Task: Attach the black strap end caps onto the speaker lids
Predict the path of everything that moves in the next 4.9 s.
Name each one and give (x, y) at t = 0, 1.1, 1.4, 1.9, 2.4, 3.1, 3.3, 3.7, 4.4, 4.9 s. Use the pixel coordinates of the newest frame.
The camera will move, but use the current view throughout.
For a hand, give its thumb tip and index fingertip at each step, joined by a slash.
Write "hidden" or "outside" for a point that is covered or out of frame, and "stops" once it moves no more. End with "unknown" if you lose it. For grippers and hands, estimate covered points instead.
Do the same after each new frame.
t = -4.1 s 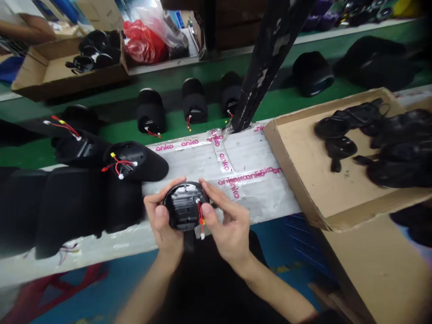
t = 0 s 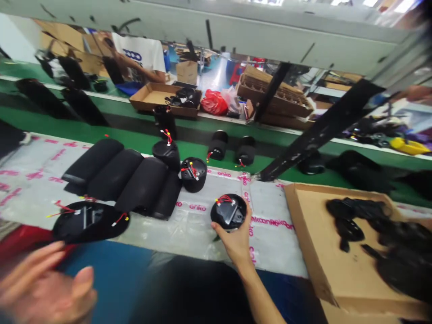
right hand: (214, 221)/(242, 199) (228, 224)/(237, 206) (228, 224)/(236, 204) (245, 202)/(235, 203) (235, 207)/(237, 206) (235, 206)/(237, 206) (235, 202)/(233, 206) (232, 205)/(230, 205) (232, 202)/(230, 207) (233, 201)/(228, 201)

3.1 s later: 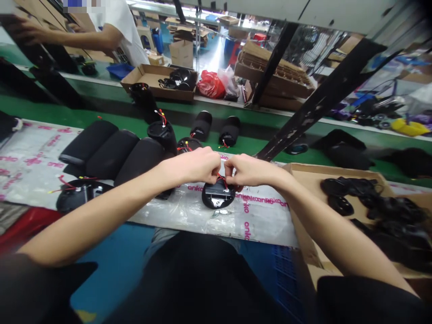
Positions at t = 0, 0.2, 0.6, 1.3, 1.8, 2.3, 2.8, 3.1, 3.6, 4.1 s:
black end cap with strap: (341, 205) (341, 205) (341, 205) (341, 205) (341, 205) (322, 211) (304, 216) (284, 199) (244, 195) (250, 180)
left hand: (210, 177)/(208, 184) (211, 178)/(209, 181) (210, 179)/(207, 187) (207, 182)/(209, 185) (213, 186)/(208, 179) (222, 179)/(225, 170) (230, 179)/(227, 173) (224, 182)/(215, 187) (239, 184)/(232, 180) (232, 181)/(233, 183)

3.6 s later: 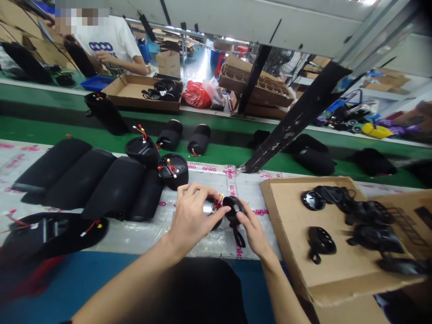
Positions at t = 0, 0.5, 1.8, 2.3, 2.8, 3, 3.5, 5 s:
black end cap with strap: (233, 211) (238, 197) (236, 209) (234, 208) (228, 204) (231, 202) (232, 206) (210, 205)
left hand: (225, 203)/(218, 200) (217, 201)/(218, 204) (215, 198)/(221, 201) (222, 203)/(221, 205) (214, 202)/(213, 198) (216, 204)/(219, 206) (216, 202)/(219, 204) (206, 194)/(210, 191)
right hand: (235, 211)/(229, 198) (247, 198)/(229, 180) (238, 225)/(240, 191) (233, 221)/(236, 190) (231, 216)/(232, 186) (238, 212)/(234, 186) (235, 220)/(235, 187) (209, 231)/(220, 195)

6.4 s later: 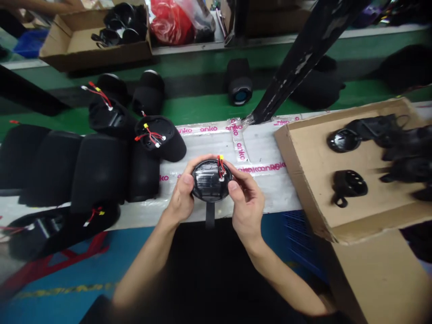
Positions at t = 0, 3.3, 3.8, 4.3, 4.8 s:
black cylindrical speaker with wires: (211, 181) (135, 46) stops
black cylindrical speaker with wires: hidden (143, 236) (158, 185) stops
black cylindrical speaker with wires: hidden (120, 98) (203, 72) (225, 170) (223, 169)
left hand: (187, 176)/(212, 156) (156, 244)/(156, 235) (174, 217)/(190, 204) (231, 183)/(215, 151) (224, 173)/(213, 151)
right hand: (229, 181)/(228, 167) (127, 108)/(99, 96) (181, 112)/(214, 34) (236, 194)/(249, 164) (230, 177)/(236, 152)

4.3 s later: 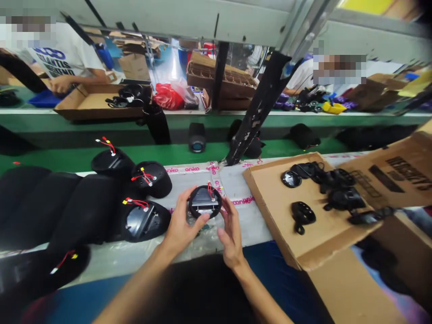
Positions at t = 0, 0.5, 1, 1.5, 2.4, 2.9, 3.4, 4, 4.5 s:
black end cap with strap: (303, 213) (303, 213) (300, 209) (235, 183) (232, 191) (230, 189) (231, 191) (228, 193) (220, 197)
left hand: (209, 215)/(196, 188) (203, 207)/(195, 188) (221, 193)/(211, 192) (222, 192)/(221, 188) (220, 193)/(220, 195) (218, 193)/(218, 195) (217, 194)/(221, 194) (216, 195)/(217, 197) (206, 199)/(210, 199)
right hand: (214, 225)/(223, 198) (209, 210)/(213, 189) (290, 200)/(296, 198) (244, 181)/(231, 163) (230, 202)/(231, 172) (241, 191)/(231, 168) (243, 186)/(230, 173) (233, 203)/(225, 175) (220, 214)/(220, 175)

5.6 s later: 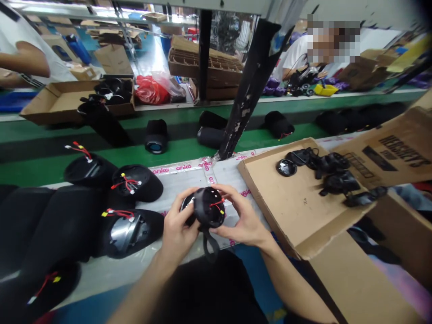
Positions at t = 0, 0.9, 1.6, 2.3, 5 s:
black cylindrical speaker with wires: (194, 211) (200, 211) (198, 211) (196, 215) (155, 127)
black end cap with strap: (209, 207) (199, 209) (198, 208) (197, 213) hidden
left hand: (201, 211)/(206, 203) (180, 207)/(188, 195) (186, 229)/(188, 190) (184, 211)/(193, 192) unknown
right hand: (207, 229)/(211, 187) (214, 213)/(216, 197) (213, 208)/(210, 196) (210, 222)/(209, 199) (148, 170)/(148, 143)

